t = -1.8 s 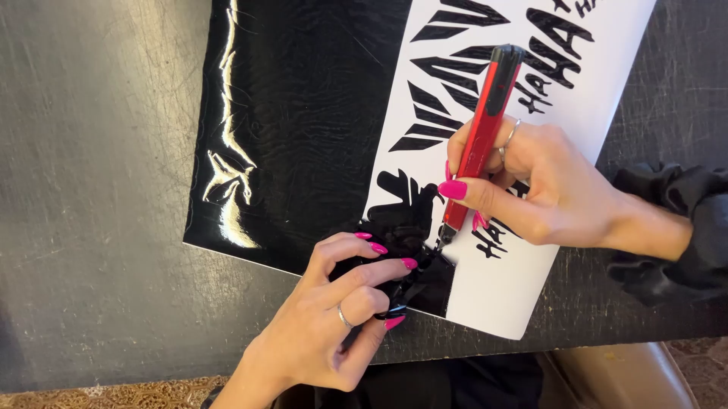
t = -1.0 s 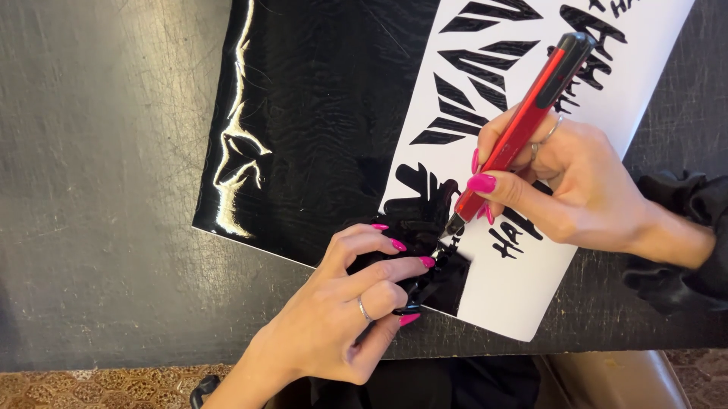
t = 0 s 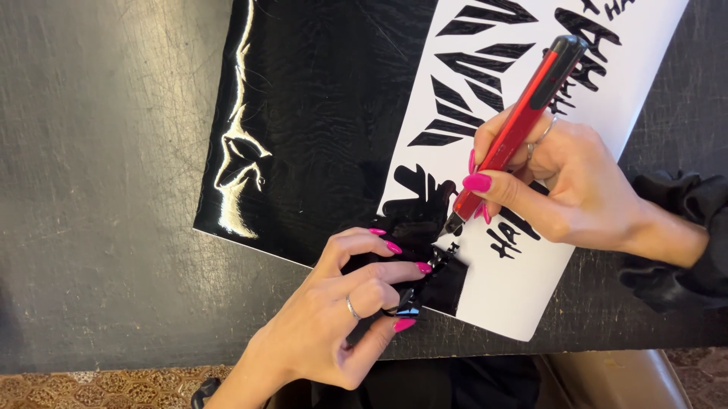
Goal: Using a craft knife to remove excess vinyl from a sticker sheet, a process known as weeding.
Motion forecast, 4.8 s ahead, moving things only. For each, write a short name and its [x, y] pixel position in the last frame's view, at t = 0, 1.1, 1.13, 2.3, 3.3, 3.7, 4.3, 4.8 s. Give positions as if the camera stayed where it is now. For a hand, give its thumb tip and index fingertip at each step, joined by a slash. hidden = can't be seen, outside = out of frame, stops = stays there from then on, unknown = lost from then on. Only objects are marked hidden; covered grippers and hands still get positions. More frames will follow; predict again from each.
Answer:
crumpled black excess vinyl: [419, 270] [422, 272] [422, 272] [424, 275] [425, 279] [423, 282] [421, 284] [415, 287]
left hand: [396, 310]/[389, 311] [421, 307]/[408, 307] [421, 308]/[408, 307] [384, 321]/[382, 328] [410, 319]/[403, 312] [410, 322]/[406, 315] [386, 321]/[386, 321] [352, 318]/[394, 332]
right hand: [469, 184]/[478, 174] [477, 175]/[494, 180] [476, 177]/[496, 187] [472, 184]/[489, 188] [477, 180]/[485, 171] [474, 181]/[485, 170] [474, 182]/[480, 170] [466, 193]/[472, 170]

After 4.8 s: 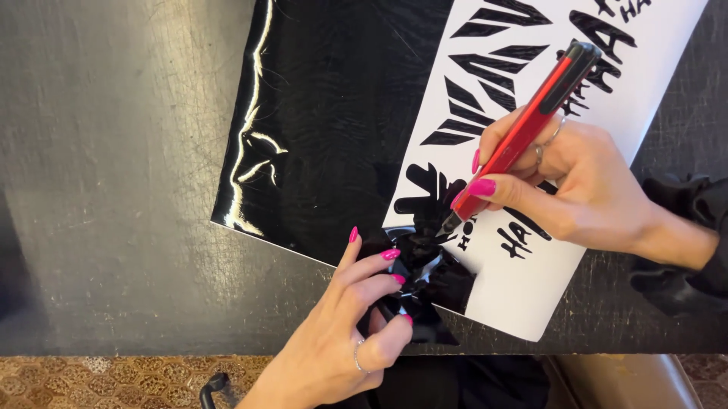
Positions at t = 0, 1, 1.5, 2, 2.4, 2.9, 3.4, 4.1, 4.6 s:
red craft knife: [520, 136] [518, 139] [518, 139] [518, 140] [518, 144] [520, 146] [532, 140] [531, 136] [568, 132]
crumpled black excess vinyl: [423, 281] [432, 277] [434, 277] [434, 278] [433, 278] [433, 278] [441, 292] [446, 316] outside
left hand: [361, 309]/[402, 323] [410, 333]/[404, 338] [420, 318]/[385, 344] [404, 320]/[416, 312] [398, 312]/[427, 306] [420, 318]/[400, 323] [394, 330]/[440, 335] [393, 352]/[457, 363] outside
right hand: [475, 189]/[483, 167] [465, 190]/[473, 171] [468, 189]/[477, 170] [467, 189]/[475, 171] [468, 194]/[473, 186] [471, 191]/[463, 198] [480, 185]/[497, 169] [483, 181]/[498, 169] [538, 130]/[534, 139]

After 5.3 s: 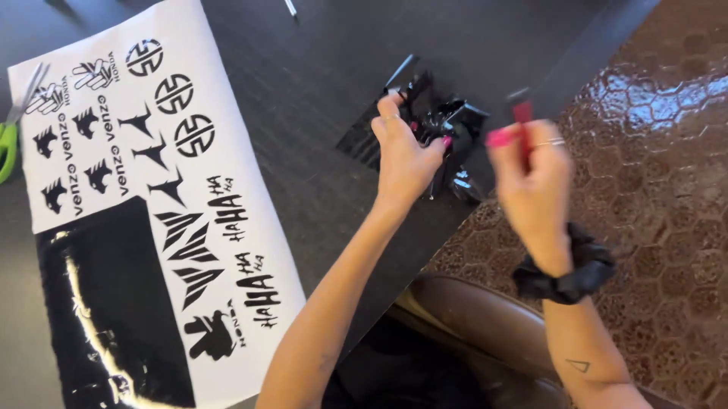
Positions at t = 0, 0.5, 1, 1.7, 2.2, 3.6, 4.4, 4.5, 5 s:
red craft knife: [523, 127] hidden hidden [212, 185] [185, 211] [135, 243] [148, 249] stops
black and white sticker sheet: [148, 216] [148, 216] [172, 287] [203, 261] stops
crumpled black excess vinyl: [435, 127] [383, 181] [383, 181] hidden hidden hidden hidden hidden hidden
left hand: [443, 142]/[410, 100] [384, 267]/[372, 218] [264, 379]/[210, 360] outside/[197, 384] outside [212, 374]/[163, 402] [211, 340]/[188, 323] [210, 340]/[187, 324] [217, 339]/[175, 326]

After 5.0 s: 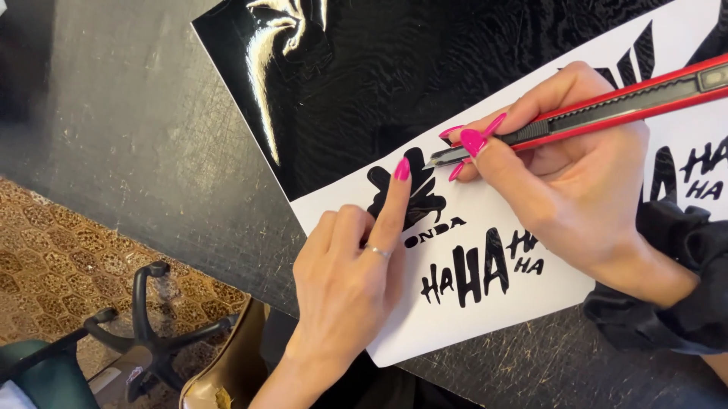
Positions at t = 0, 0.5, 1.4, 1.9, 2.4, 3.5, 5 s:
red craft knife: [591, 116] [595, 113] [600, 103] [622, 102] [606, 101] [608, 109] [590, 127]
left hand: [377, 226]/[400, 175] [398, 224]/[412, 158] [403, 198]/[392, 149] [403, 191]/[399, 158] [389, 209]/[403, 157] [409, 179]/[414, 161] [288, 214]/[248, 212]
right hand: [466, 136]/[508, 131] [465, 133]/[510, 127] [463, 127]/[508, 125] [488, 120]/[532, 110] [474, 120]/[516, 119] [489, 135]/[515, 124] [471, 155]/[499, 142]

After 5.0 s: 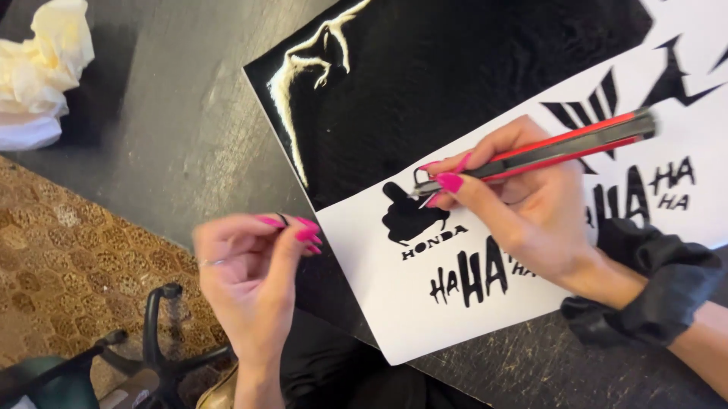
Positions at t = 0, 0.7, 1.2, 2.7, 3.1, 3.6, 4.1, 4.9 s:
red craft knife: [537, 155] [523, 159] [528, 156] [516, 161] [531, 149] [538, 136] [511, 151] [497, 140]
small black vinyl scrap: hidden hidden hidden hidden hidden [331, 205] [334, 237] [339, 241]
left hand: [301, 226]/[269, 222] [377, 234]/[373, 211] [403, 207]/[385, 208] [362, 182]/[367, 190] [334, 189]/[346, 147] [372, 236]/[357, 172] [380, 272]/[365, 220] [384, 270]/[372, 217]
right hand: [448, 177]/[470, 166] [437, 181]/[459, 175] [437, 181]/[461, 173] [430, 183]/[451, 169] [442, 169]/[465, 151] [452, 146]/[477, 133] [424, 174]/[442, 160] [415, 170]/[429, 167]

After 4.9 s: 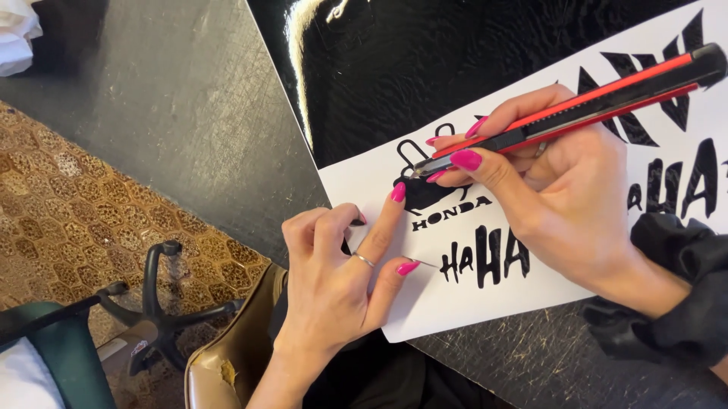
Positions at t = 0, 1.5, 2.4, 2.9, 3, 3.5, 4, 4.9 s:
red craft knife: [574, 115] [566, 119] [554, 127] [555, 128] [556, 126] [554, 130] [550, 131] [554, 125]
small rounded black vinyl scrap: hidden [346, 217] [413, 253] [412, 262] [400, 260] [414, 251] [395, 242] hidden
small black vinyl scrap: [357, 222] hidden [357, 224] [361, 215] [354, 218] [368, 216] [352, 193] [346, 163]
left hand: [407, 259]/[398, 198] [328, 230]/[316, 226] [398, 257]/[393, 196] [393, 262]/[396, 194] [382, 262]/[382, 197] [400, 257]/[403, 195] [376, 238]/[390, 172] [388, 188]/[396, 179]
right hand: [461, 146]/[477, 143] [452, 157]/[472, 151] [440, 165]/[460, 172] [451, 163]/[474, 152] [450, 161]/[471, 154] [445, 170]/[465, 163] [443, 158]/[473, 141] [450, 155]/[478, 140]

